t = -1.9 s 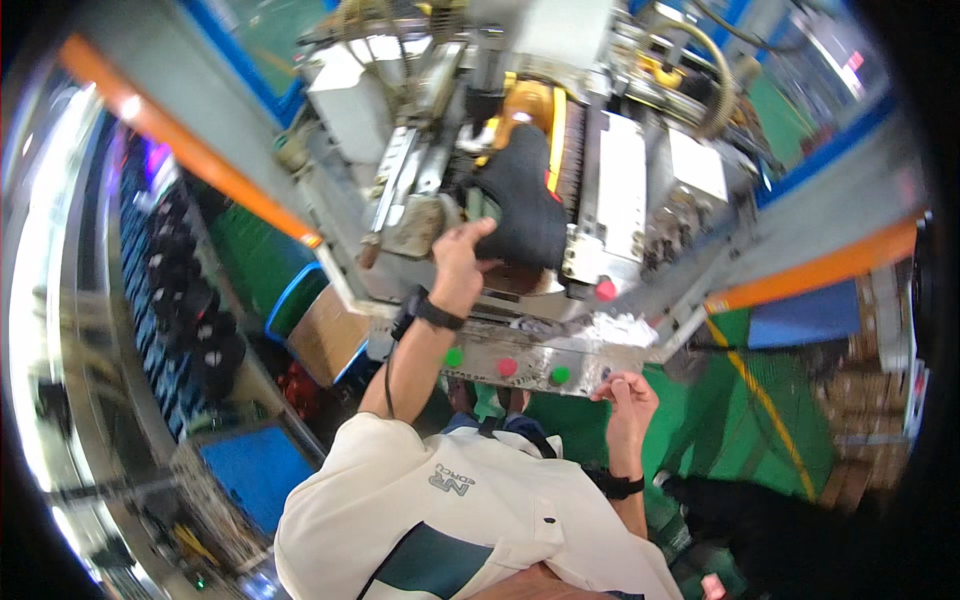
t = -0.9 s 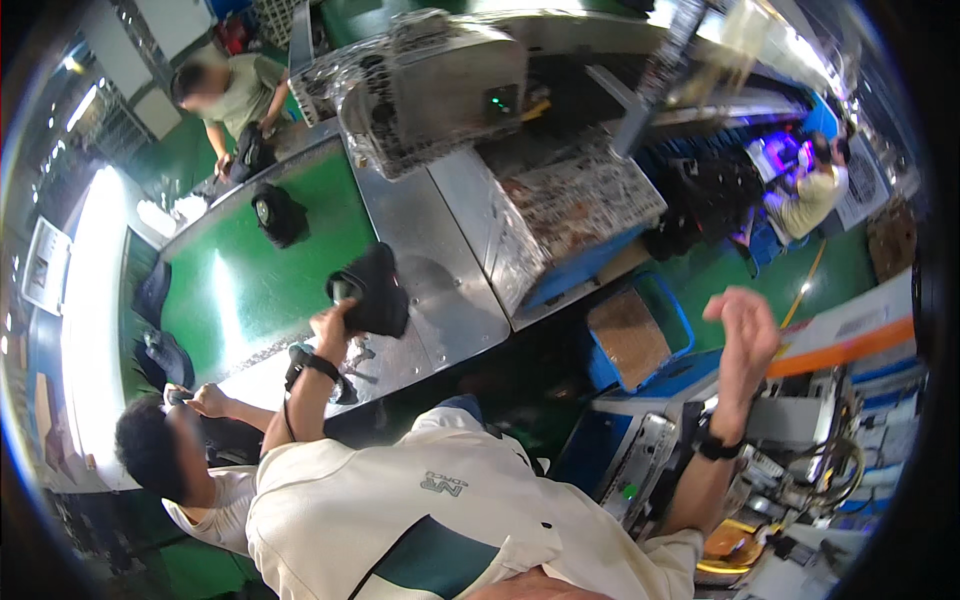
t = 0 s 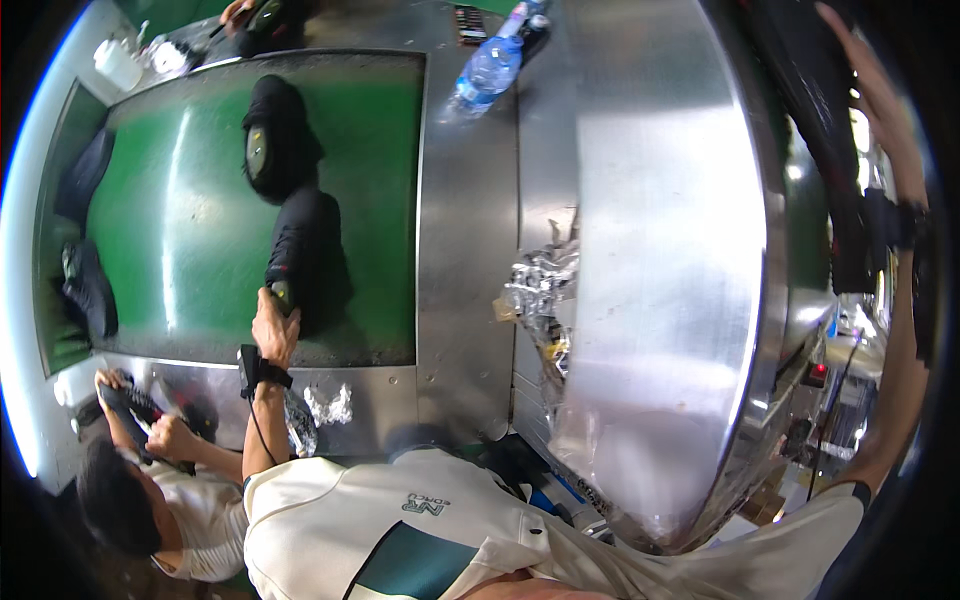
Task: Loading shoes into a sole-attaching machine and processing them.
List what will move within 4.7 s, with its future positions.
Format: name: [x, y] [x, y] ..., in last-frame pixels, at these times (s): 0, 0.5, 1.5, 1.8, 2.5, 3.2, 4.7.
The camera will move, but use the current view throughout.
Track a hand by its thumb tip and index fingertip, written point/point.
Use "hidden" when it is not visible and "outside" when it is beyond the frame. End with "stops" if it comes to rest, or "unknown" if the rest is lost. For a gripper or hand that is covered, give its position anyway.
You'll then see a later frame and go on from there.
black sneaker on a green last: [810, 105] [824, 174] outside outside outside outside outside
left hand: [294, 310]/[272, 296] [288, 303]/[267, 279] [634, 578]/[632, 569] outside/[589, 598] outside [578, 513]/[569, 502] [536, 567]/[530, 558]
right hand: outside/[805, 15] [857, 182]/[857, 108] outside outside outside outside [536, 573]/[537, 571]

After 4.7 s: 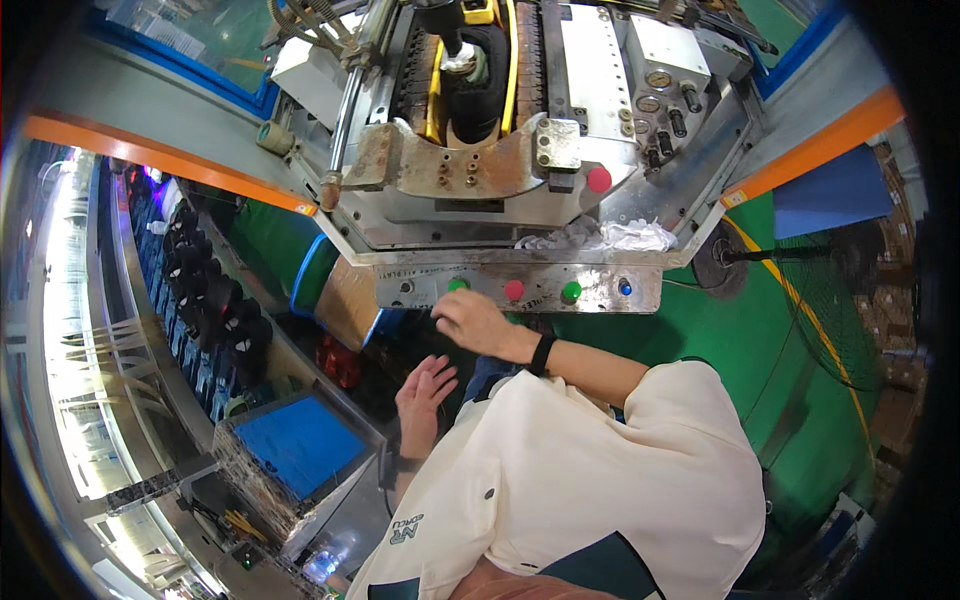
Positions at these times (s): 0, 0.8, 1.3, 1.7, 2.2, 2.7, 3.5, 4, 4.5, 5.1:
black sneaker on a green last: hidden hidden hidden [639, 64] [639, 64] [517, 73] [479, 71] [431, 155] [397, 502] [388, 597]
left hand: [423, 369]/[430, 360] [421, 377]/[442, 351] [452, 382]/[469, 365] [451, 371]/[467, 354] [520, 218]/[533, 207] [511, 97]/[481, 94] [470, 93]/[460, 88] [435, 184]/[440, 185] [423, 495]/[428, 486] [397, 594]/[405, 589]
right hand: [440, 324]/[440, 317] [599, 402]/[597, 401] [599, 491]/[598, 487] [608, 485]/[608, 481] [622, 439]/[624, 435] [604, 412]/[609, 415] [591, 404]/[591, 399] [595, 325]/[591, 314] [360, 276]/[358, 272] outside

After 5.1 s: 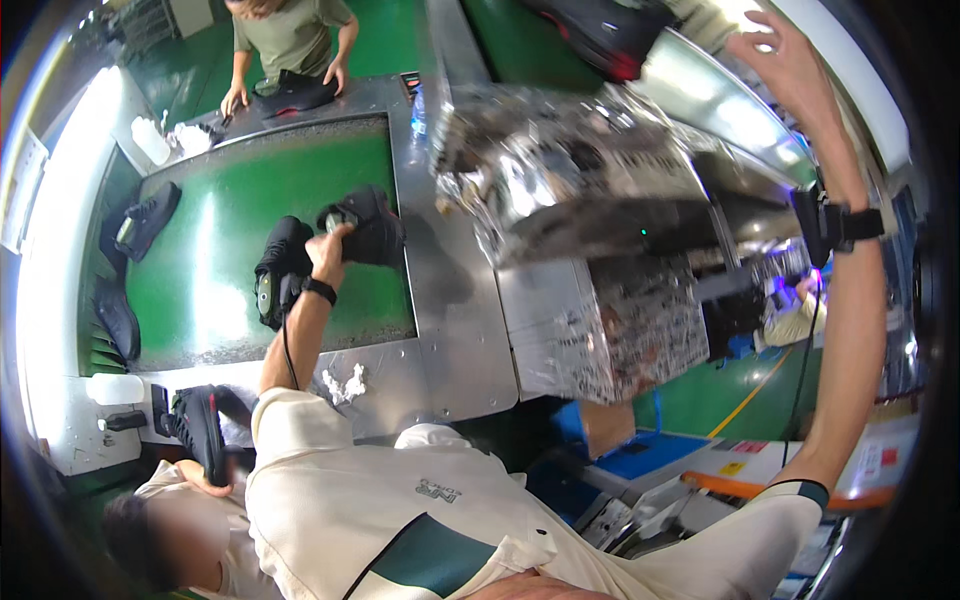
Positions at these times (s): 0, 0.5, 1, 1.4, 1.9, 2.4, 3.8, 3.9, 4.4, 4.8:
black sneaker on a green last: [360, 225] [324, 172] [328, 181] [328, 181] hidden hidden hidden hidden hidden hidden
black sneaker on a green last: [603, 30] [617, 22] outside [859, 261] [668, 594] outside outside stops
left hand: [349, 223]/[345, 231] [332, 208]/[314, 202] [477, 359]/[477, 348] [615, 367]/[678, 325] outside/[672, 580] outside/[630, 597] [596, 509]/[597, 504] [576, 536]/[592, 531] [552, 535]/[578, 543] [564, 533]/[591, 529]
right hand: [728, 36]/[747, 16] outside outside [843, 375]/[902, 371] outside outside outside outside outside outside

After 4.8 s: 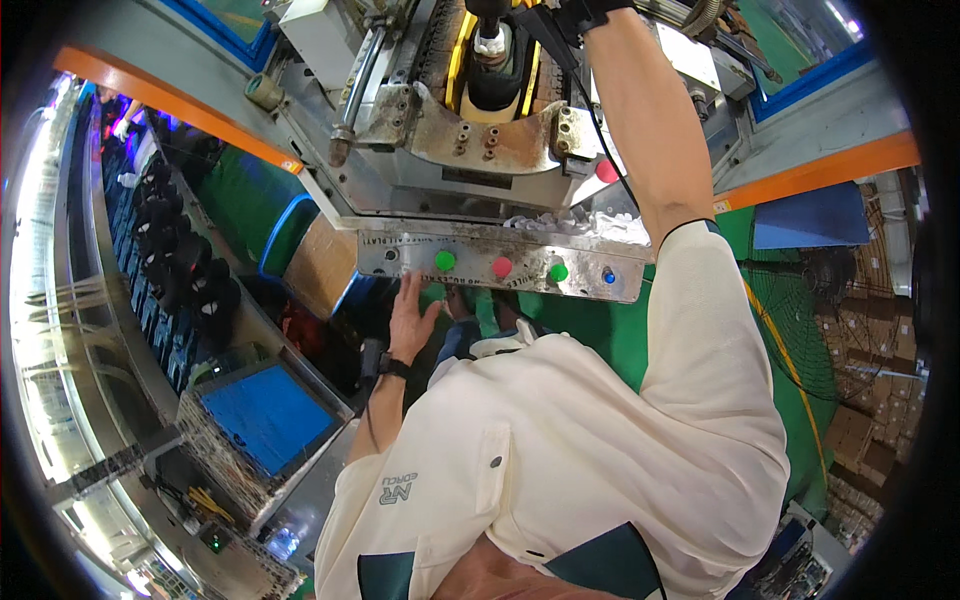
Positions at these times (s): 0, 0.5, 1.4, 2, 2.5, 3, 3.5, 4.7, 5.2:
black sneaker on a green last: hidden hidden hidden [680, 66] [680, 66] [503, 53] [495, 47] [402, 416] [417, 509]
left hand: [437, 305]/[415, 271] [423, 368]/[405, 344] [446, 367]/[446, 335] [426, 341]/[424, 316] [505, 150]/[505, 143] [526, 83]/[490, 60] [481, 57]/[474, 55] [413, 478]/[413, 473] [427, 533]/[431, 522]
right hand: outside outside [556, 417]/[553, 409] [553, 367]/[549, 365] [534, 334]/[532, 333] [532, 367]/[540, 371] [527, 365]/[532, 374] [577, 327]/[580, 320] [526, 314]/[529, 310]

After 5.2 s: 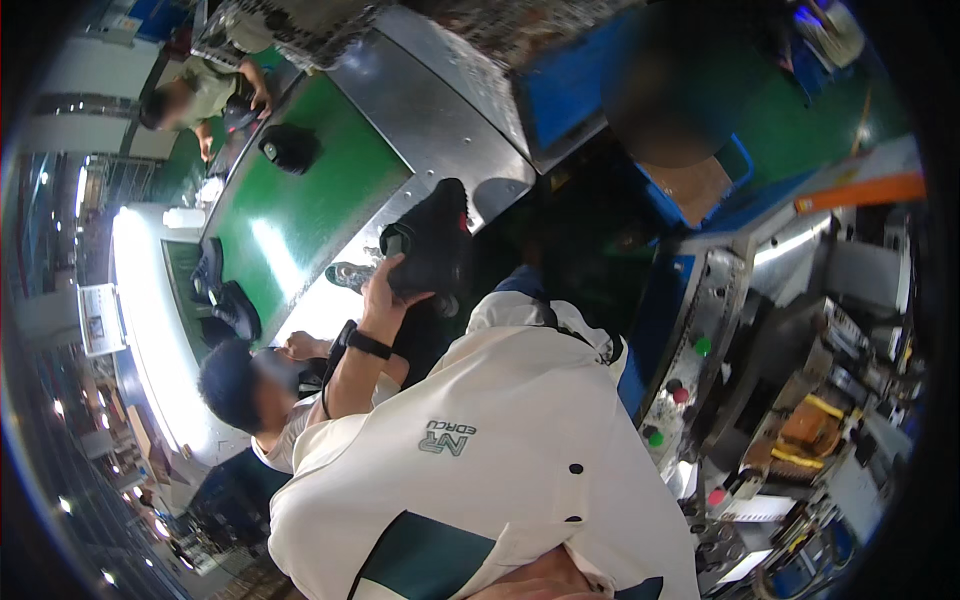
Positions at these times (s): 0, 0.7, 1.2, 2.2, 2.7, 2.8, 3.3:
black sneaker on a green last: [429, 243] [336, 179] [328, 189] stops
left hand: [397, 256]/[406, 255] [342, 196]/[324, 196] [518, 262]/[526, 254] [549, 316]/[546, 312] [551, 304]/[553, 301] [555, 302]/[557, 297] [543, 61]/[544, 27]
right hand: [608, 377]/[608, 378] [621, 369]/[628, 366] [594, 365]/[595, 363] [581, 435]/[574, 431] [599, 408]/[598, 411] [600, 399]/[601, 403] [642, 313]/[642, 315]

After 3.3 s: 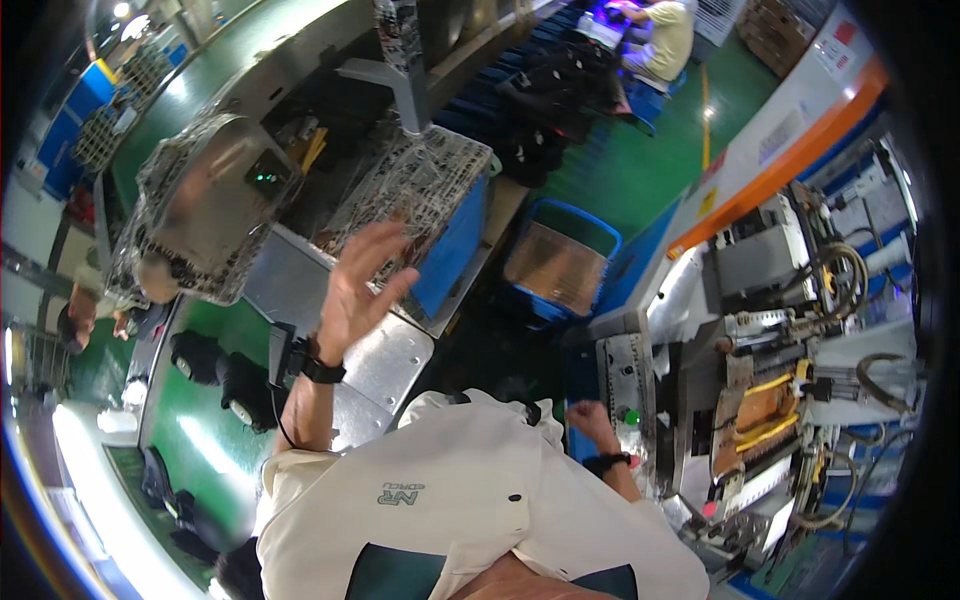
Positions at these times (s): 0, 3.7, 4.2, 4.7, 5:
right hand: [568, 415]/[568, 416] [574, 420]/[573, 413] [573, 422]/[571, 415] [604, 388]/[600, 378] [571, 364]/[563, 339]

